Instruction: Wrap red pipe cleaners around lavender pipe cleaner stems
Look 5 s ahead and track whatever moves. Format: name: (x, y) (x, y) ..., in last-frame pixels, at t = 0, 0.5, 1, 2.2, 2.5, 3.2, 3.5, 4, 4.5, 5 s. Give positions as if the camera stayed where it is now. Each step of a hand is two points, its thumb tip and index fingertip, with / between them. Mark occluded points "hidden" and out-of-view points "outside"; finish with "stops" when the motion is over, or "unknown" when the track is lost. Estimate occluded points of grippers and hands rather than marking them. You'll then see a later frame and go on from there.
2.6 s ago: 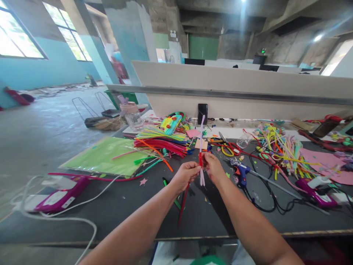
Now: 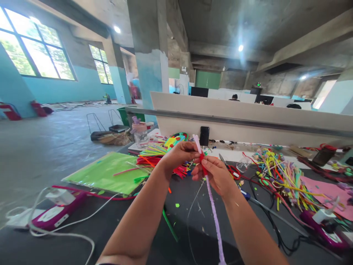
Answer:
lavender pipe cleaner stem with red wrap: (210, 194) (202, 190) (226, 201) (229, 171) (229, 171) (238, 204) (242, 207) (234, 181) (240, 209) (243, 214)
left hand: (200, 157)/(200, 157) (195, 164)/(197, 164) (216, 168)/(213, 171) (226, 168)/(222, 173) (228, 166)/(222, 173) (228, 174)/(225, 174) (231, 175)/(227, 178) (233, 176)/(229, 179) (231, 178)/(227, 179) (234, 174)/(232, 178)
right hand: (202, 161)/(195, 163) (195, 167)/(191, 174) (217, 173)/(214, 182) (227, 174)/(227, 188) (228, 176)/(227, 183) (231, 178)/(227, 179) (231, 178)/(228, 179) (233, 183)/(229, 184) (230, 186)/(227, 191) (234, 183)/(232, 188)

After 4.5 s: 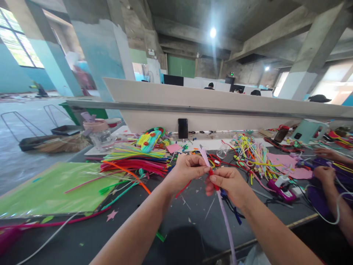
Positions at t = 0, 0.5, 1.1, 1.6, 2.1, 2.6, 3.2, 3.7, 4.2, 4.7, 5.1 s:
lavender pipe cleaner stem with red wrap: (220, 197) (223, 199) (218, 200) (215, 173) (216, 196) (219, 197) (223, 196) (222, 200) (217, 201) (224, 199) (219, 195)
right hand: (209, 177)/(207, 182) (214, 172)/(212, 177) (209, 174)/(205, 181) (213, 169)/(215, 178) (208, 171)/(207, 180) (207, 171)/(205, 176) (210, 169)/(212, 177) (209, 172)/(211, 176) (209, 178)/(206, 183) (212, 173)/(214, 182) (210, 175)/(212, 183)

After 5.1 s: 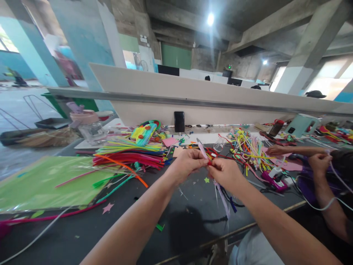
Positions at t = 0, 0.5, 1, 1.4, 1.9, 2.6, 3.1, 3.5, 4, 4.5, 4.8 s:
lavender pipe cleaner stem with red wrap: (217, 185) (213, 184) (195, 171) (199, 164) (189, 146) (189, 171) (195, 168) (197, 169) (190, 172) (193, 168) (196, 165)
left hand: (211, 161)/(207, 164) (203, 158)/(200, 161) (183, 147)/(183, 149) (187, 143)/(185, 147) (187, 140)/(182, 148) (184, 150)/(179, 152) (184, 145)/(180, 149) (184, 144)/(180, 148) (182, 147)/(178, 148) (181, 146)/(179, 148) (183, 143)/(179, 146)
right hand: (208, 167)/(210, 174) (201, 165)/(200, 167) (184, 153)/(182, 157) (186, 148)/(185, 155) (188, 146)/(185, 150) (187, 152)/(184, 166) (185, 150)/(183, 154) (186, 149)/(187, 157) (183, 151)/(182, 162) (182, 152)/(180, 155) (185, 148)/(182, 153)

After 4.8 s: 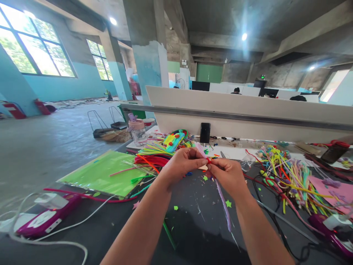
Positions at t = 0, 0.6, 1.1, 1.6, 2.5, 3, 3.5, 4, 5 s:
lavender pipe cleaner stem with red wrap: (218, 188) (212, 196) (217, 187) (217, 185) (215, 196) (215, 195) (212, 194) (213, 195) (210, 188)
right hand: (209, 165)/(205, 170) (207, 167)/(203, 177) (207, 166)/(207, 172) (209, 162)/(206, 168) (207, 171)/(205, 174) (205, 167)/(204, 171) (206, 168)/(205, 174) (205, 173)/(205, 177) (207, 169)/(205, 180)

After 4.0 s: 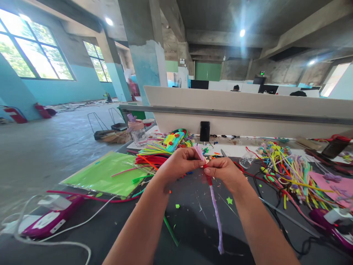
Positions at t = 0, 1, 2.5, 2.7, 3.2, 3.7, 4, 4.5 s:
lavender pipe cleaner stem with red wrap: (212, 192) (210, 185) (214, 181) (214, 194) (217, 189) (210, 166) (216, 188) (215, 199)
left hand: (206, 163)/(203, 164) (205, 160)/(202, 163) (203, 157)/(201, 158) (204, 161)/(201, 162) (206, 159)/(201, 162) (204, 156)/(200, 161) (205, 156)/(202, 160) (207, 164)/(205, 164)
right hand: (204, 171)/(204, 175) (206, 167)/(204, 177) (213, 162)/(207, 161) (211, 167)/(205, 172) (204, 166)/(203, 170) (207, 162)/(207, 165) (210, 165)/(209, 168) (209, 172)/(204, 182)

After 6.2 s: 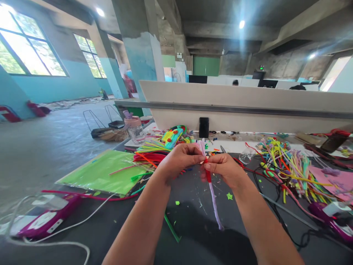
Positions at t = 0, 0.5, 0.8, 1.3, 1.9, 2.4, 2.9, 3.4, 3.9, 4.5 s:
lavender pipe cleaner stem with red wrap: (211, 185) (209, 182) (207, 188) (218, 191) (213, 185) (213, 193) (213, 185) (210, 192) (209, 184) (211, 192)
right hand: (205, 166)/(204, 170) (200, 161)/(200, 167) (202, 164)/(199, 172) (205, 166)/(205, 169) (203, 157)/(204, 164) (207, 166)/(201, 171) (202, 161)/(204, 168) (204, 166)/(200, 171) (200, 163)/(201, 169) (204, 168)/(199, 173)

